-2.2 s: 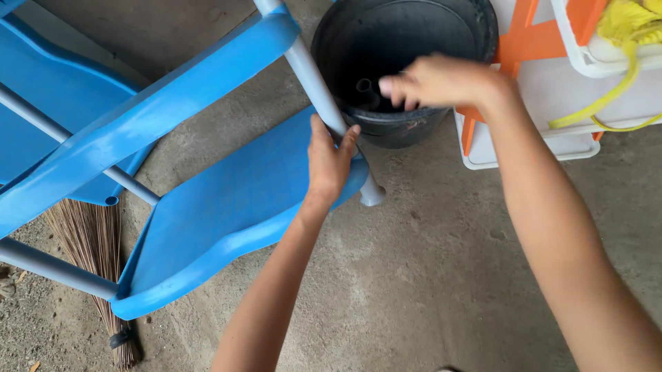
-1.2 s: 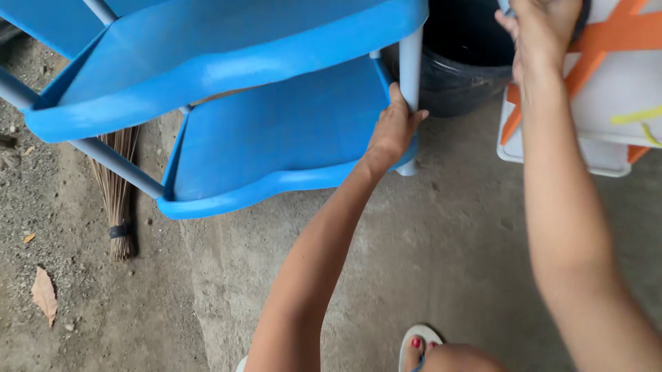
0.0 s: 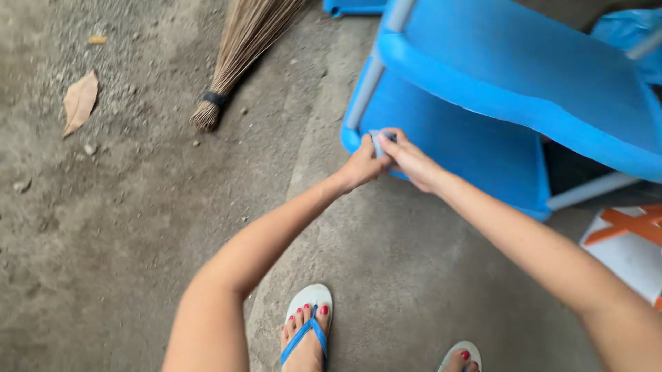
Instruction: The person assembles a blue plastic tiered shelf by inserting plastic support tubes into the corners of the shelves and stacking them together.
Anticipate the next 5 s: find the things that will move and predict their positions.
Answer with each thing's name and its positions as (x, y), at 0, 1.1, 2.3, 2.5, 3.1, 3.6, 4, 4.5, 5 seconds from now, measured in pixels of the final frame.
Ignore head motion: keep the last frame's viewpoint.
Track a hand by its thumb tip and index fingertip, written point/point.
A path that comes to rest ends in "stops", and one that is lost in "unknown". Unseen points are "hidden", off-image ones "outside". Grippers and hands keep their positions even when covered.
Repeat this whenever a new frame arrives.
blue plastic tiered shelf: (496, 103) (472, 96) (450, 90) (449, 89) (449, 85) (456, 79) (452, 82) (474, 102) (462, 90)
short grey plastic shelf foot: (381, 143) (343, 99) (346, 90) (346, 89) (318, 93) (317, 89) (335, 105) (325, 145) (353, 140)
left hand: (395, 159)/(381, 142) (353, 113)/(344, 87) (364, 98)/(352, 88) (360, 99)/(354, 86) (277, 94)/(313, 77) (272, 105)/(285, 82) (286, 80)/(293, 63) (364, 108)/(350, 79) (396, 96)/(370, 90)
right hand: (384, 138)/(383, 135) (356, 28)/(364, 29) (345, 18)/(348, 22) (343, 17)/(349, 17) (346, 9)/(350, 10) (348, 5)/(354, 10) (351, 26)/(358, 29) (419, 167)/(415, 161) outside/(634, 148)

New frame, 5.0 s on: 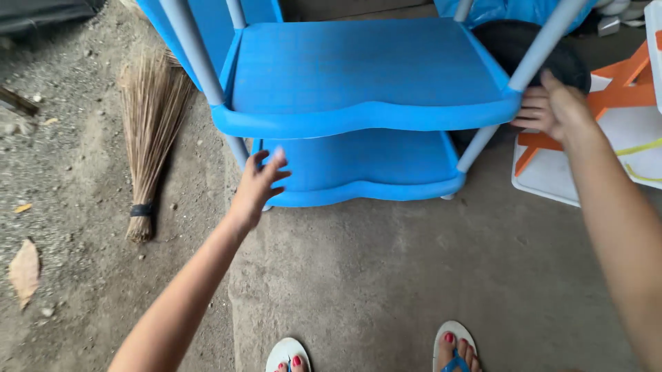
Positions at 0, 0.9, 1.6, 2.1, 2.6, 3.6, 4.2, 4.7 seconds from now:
blue plastic tiered shelf: (362, 98) (347, 76) (332, 60) (325, 70) (335, 67) (321, 60) (291, 59) (310, 77)
black plastic bucket: (528, 67) (528, 67) (528, 67) (528, 67) (528, 67) (528, 67) (528, 67) (533, 113)
left hand: (279, 155)/(264, 152) (253, 44)/(243, 41) (319, 105)/(299, 87) (277, 123)/(268, 93) (239, 45)/(243, 19) (188, 24)/outside (360, 93)/(357, 31) (347, 67)/(367, 52)
right hand: (547, 73)/(520, 92) (397, 102)/(401, 95) (412, 150)/(406, 145) (376, 99)/(367, 100) (412, 86)/(410, 83) (316, 82)/(321, 85) (292, 111)/(284, 111) (471, 144)/(475, 124)

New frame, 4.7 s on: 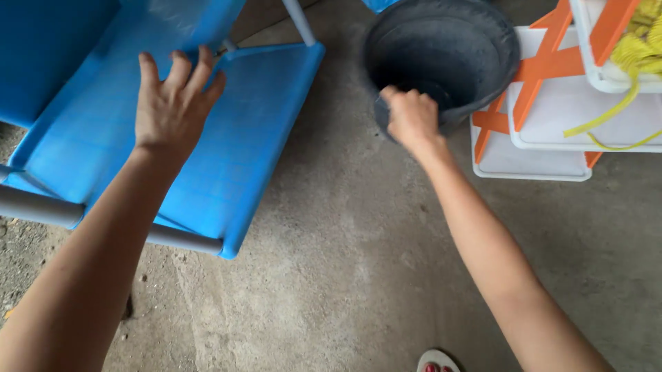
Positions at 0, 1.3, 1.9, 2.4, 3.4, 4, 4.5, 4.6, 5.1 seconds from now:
blue plastic tiered shelf: (155, 129) (146, 145) (167, 119) (195, 178) (201, 194) (207, 200) (194, 185) (191, 182) (194, 125)
black plastic bucket: (440, 64) (361, 168) (361, 168) (361, 168) (361, 168) (361, 168) (361, 168) (361, 168) (372, 139)
short grey plastic shelf foot: hidden (350, 140) (243, 45) (299, 114) (285, 227) (294, 234) (278, 246) (284, 251) (260, 242)
left hand: (199, 98)/(214, 72) (191, 100)/(192, 92) (194, 237)/(171, 232) (206, 215)/(186, 215) (198, 215)/(181, 221) (195, 220)/(178, 226) (216, 231)/(200, 232) (233, 236)/(214, 237) (245, 242)/(229, 239)
right hand: (389, 120)/(385, 95) (343, 147)/(337, 136) (203, 46)/(200, 58) (268, 135)/(274, 123) (255, 235)/(240, 248) (280, 222)/(250, 222) (280, 238)/(276, 237) (308, 193)/(297, 195) (388, 199)/(377, 193)

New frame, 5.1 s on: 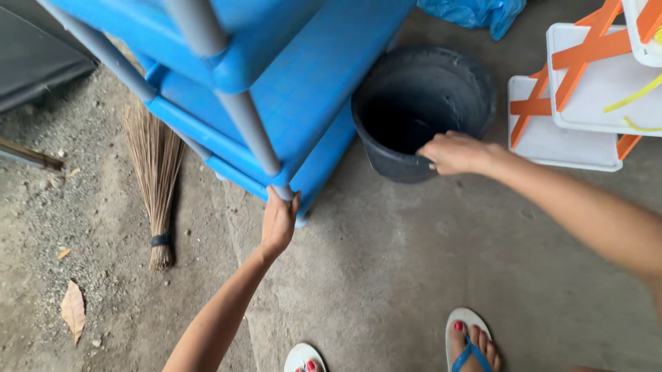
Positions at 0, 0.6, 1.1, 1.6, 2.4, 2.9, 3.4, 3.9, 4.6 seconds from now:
blue plastic tiered shelf: (269, 83) (255, 91) (271, 64) (271, 64) (271, 64) (271, 64) (292, 72) (346, 59) (308, 90)
black plastic bucket: (422, 112) (461, 128) (457, 143) (454, 133) (492, 36) stops
short grey plastic shelf foot: (300, 221) (300, 221) (300, 221) (300, 221) (300, 221) (300, 221) (294, 208) (288, 194) (272, 210)
short grey plastic shelf foot: hidden (433, 183) (433, 183) (416, 150) (387, 93) (371, 69) (380, 64) (399, 83) (396, 104)
left hand: (299, 194)/(284, 192) (289, 179)/(268, 169) (436, 177)/(422, 183) (430, 179)/(434, 178) (390, 112)/(377, 83) (307, 143)/(307, 127) (249, 141)/(205, 128) (224, 108)/(210, 84) (415, 155)/(422, 135)
right hand: (432, 167)/(421, 162) (506, 120)/(511, 97) (516, 126)/(517, 114) (526, 120)/(524, 117) (396, 75)/(366, 88) (376, 42)/(367, 58) (380, 36)/(377, 48) (400, 59)/(399, 63) (394, 92)/(383, 85)

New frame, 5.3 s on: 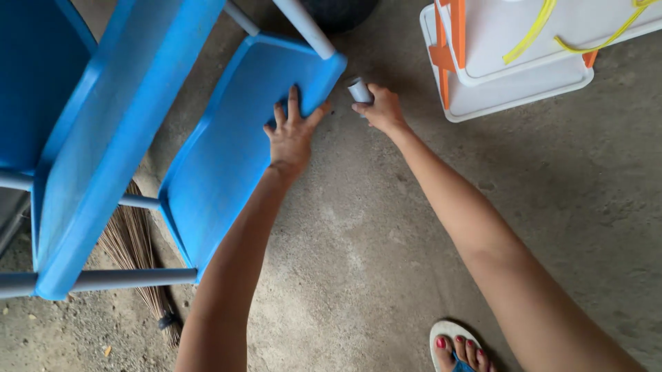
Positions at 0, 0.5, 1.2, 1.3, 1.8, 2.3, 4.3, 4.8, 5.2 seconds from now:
blue plastic tiered shelf: (176, 150) (181, 132) (196, 125) (191, 125) (180, 139) (174, 140) (199, 174) (248, 156) (189, 192)
short grey plastic shelf foot: (246, 267) (244, 280) hidden hidden hidden hidden hidden hidden (297, 227)
short grey plastic shelf foot: (360, 93) (356, 84) (377, 97) (372, 98) (359, 102) stops
left hand: (299, 133)/(328, 100) (315, 120)/(307, 75) (362, 50)/(340, 45) (362, 56)/(340, 51) (343, 91)/(353, 75) outside (249, 250)/(249, 228) (228, 296)/(233, 293) (188, 282)/(194, 279)
right hand: (354, 105)/(362, 94) (343, 95)/(347, 75) (372, 107)/(378, 91) (364, 109)/(368, 89) outside unknown

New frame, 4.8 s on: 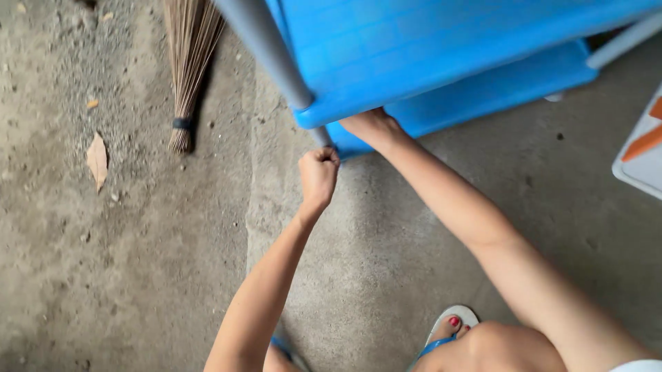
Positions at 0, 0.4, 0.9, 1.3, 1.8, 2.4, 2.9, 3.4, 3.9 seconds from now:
blue plastic tiered shelf: (445, 62) (428, 52) (342, 49) (244, 88) (254, 89) (242, 74) (239, 28) (268, 23) outside
short grey plastic shelf foot: hidden (322, 163) (321, 145) (292, 147) (316, 130) (322, 132) (317, 132) (312, 132) hidden
left hand: (328, 162)/(335, 164) (286, 119)/(288, 120) (312, 100)/(318, 95) (304, 120)/(312, 112) (285, 97)/(286, 87) (262, 81)/(258, 70) (282, 45)/(253, 39) (282, 44)/(261, 41) (321, 49)/(294, 46)
right hand: (338, 102)/(341, 104) (328, 105)/(317, 81) (339, 83)/(330, 55) (265, 40)/(254, 9) (304, 55)/(301, 22) (325, 63)/(325, 29) outside outside (313, 25)/outside

